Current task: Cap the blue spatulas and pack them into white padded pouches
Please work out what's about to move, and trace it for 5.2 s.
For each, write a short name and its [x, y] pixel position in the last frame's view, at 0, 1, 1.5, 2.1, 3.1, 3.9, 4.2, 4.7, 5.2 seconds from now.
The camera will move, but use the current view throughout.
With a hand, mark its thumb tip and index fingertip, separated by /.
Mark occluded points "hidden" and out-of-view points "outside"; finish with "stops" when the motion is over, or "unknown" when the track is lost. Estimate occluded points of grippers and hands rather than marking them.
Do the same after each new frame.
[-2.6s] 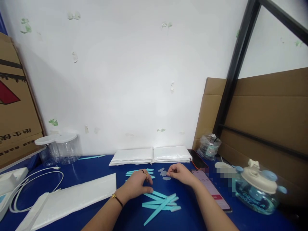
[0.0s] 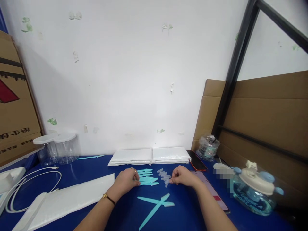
blue spatula: hidden hidden [143, 188] [143, 176] [146, 184] [144, 209] stops
blue spatula: hidden hidden hidden hidden hidden [144, 192] [147, 192] [145, 199] [142, 201]
clear plastic cap: hidden hidden hidden hidden hidden [160, 190] [158, 192] [156, 195] [156, 195]
left hand: [139, 183]/[138, 181] [151, 202]/[151, 193] [143, 179]/[141, 181] [143, 177]/[140, 185] [145, 186]/[147, 187] [139, 191]/[140, 190] [144, 193]/[142, 193] [147, 194]/[146, 193] [140, 183]/[140, 188]
right hand: [170, 181]/[173, 183] [171, 205]/[171, 199] [173, 180]/[175, 180] [164, 169]/[165, 172] [157, 178]/[157, 183] [165, 193]/[165, 193] [159, 194]/[161, 194] [162, 187]/[163, 188] [168, 186]/[167, 188]

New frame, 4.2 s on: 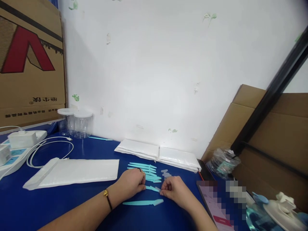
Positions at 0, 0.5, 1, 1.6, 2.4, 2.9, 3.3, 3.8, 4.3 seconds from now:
blue spatula: [148, 187] [146, 194] [142, 194] stops
blue spatula: hidden hidden [148, 180] [147, 179] [149, 199] stops
blue spatula: hidden hidden hidden hidden [147, 179] [149, 184] [149, 183] [150, 184] [149, 190]
clear plastic cap: hidden hidden hidden hidden [170, 184] [165, 187] [164, 187] [161, 188] [161, 193]
left hand: [145, 187]/[143, 187] [148, 189]/[148, 188] [143, 176]/[142, 181] [143, 173]/[143, 178] [143, 179]/[146, 177] [144, 181]/[144, 182] [144, 181]/[144, 181] [145, 182]/[144, 182] [143, 179]/[146, 176]
right hand: [161, 193]/[162, 194] [165, 187]/[166, 189] [171, 188]/[169, 189] [167, 180]/[167, 183] [177, 184]/[174, 183] [170, 190]/[169, 188] [170, 190]/[169, 188] [163, 190]/[164, 190] [176, 180]/[174, 179]

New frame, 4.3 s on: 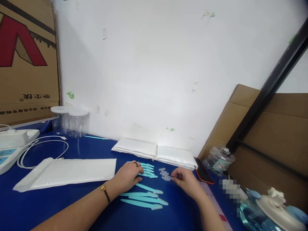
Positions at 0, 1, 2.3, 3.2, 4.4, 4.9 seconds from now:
blue spatula: [143, 175] [145, 180] [147, 187] stops
blue spatula: hidden hidden [145, 177] [146, 182] stops
left hand: [141, 178]/[144, 175] [141, 178]/[142, 180] [140, 175]/[140, 178] [141, 181]/[143, 182] [140, 175]/[145, 177] [137, 168]/[140, 167]
right hand: [174, 178]/[172, 178] [165, 186]/[164, 185] [168, 181]/[168, 184] [160, 184]/[160, 186] [160, 180]/[159, 179] [168, 174]/[165, 173]

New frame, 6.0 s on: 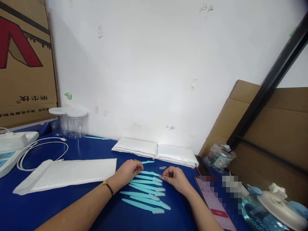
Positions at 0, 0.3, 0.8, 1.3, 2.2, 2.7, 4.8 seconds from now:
blue spatula: [145, 162] [145, 162] [147, 163] [149, 166] [151, 168] [151, 168] hidden
left hand: [138, 171]/[142, 172] [140, 172]/[144, 173] [146, 174]/[148, 165] [147, 176]/[150, 168] [147, 178]/[151, 166] [148, 182]/[150, 165] unknown
right hand: [163, 177]/[163, 178] [159, 177]/[161, 179] [167, 170]/[162, 167] [165, 173]/[157, 167] [165, 176]/[161, 163] [162, 175]/[161, 161] [140, 197]/[142, 160]

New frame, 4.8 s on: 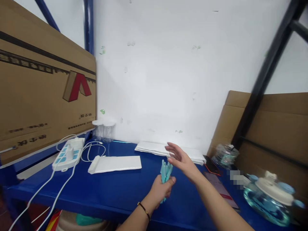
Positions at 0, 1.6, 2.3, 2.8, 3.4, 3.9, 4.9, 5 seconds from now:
white padded pouch: [116, 164] [159, 147] [174, 143] [174, 147] [168, 143] [185, 148] stops
white padded pouch: [152, 148] [152, 148] [152, 148] [152, 148] [152, 148] [152, 148] [158, 154] [159, 155]
bunch of blue spatulas: hidden [188, 133] [181, 120] hidden hidden hidden hidden hidden
right hand: [166, 162]/[163, 148] [182, 131]/[180, 132] [174, 121]/[175, 123] [172, 121]/[173, 124] [183, 130]/[181, 130] [194, 140]/[194, 142] [178, 165]/[169, 162] [176, 168]/[169, 163]

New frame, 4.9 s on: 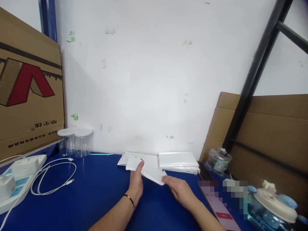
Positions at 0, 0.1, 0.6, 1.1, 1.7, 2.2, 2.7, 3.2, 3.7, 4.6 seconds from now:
white padded pouch: [147, 169] [149, 172] [155, 171] [157, 166] [114, 170] [91, 190] stops
bunch of blue spatulas: hidden hidden hidden [166, 188] [157, 194] [162, 204] stops
left hand: [144, 161]/[139, 158] [145, 162]/[140, 158] [150, 151]/[143, 145] [154, 146]/[147, 141] [135, 180]/[136, 156] [149, 184]/[146, 183] [155, 182]/[155, 181] [152, 176]/[152, 179] [154, 182]/[153, 181] [157, 185]/[157, 187]
right hand: [170, 185]/[160, 182] [169, 190]/[160, 184] [174, 211]/[169, 173] [163, 199]/[162, 178] [163, 203]/[158, 185] [176, 181]/[172, 181] [165, 182]/[163, 179] [165, 177]/[164, 179] [167, 187]/[164, 186] [162, 188]/[165, 186]

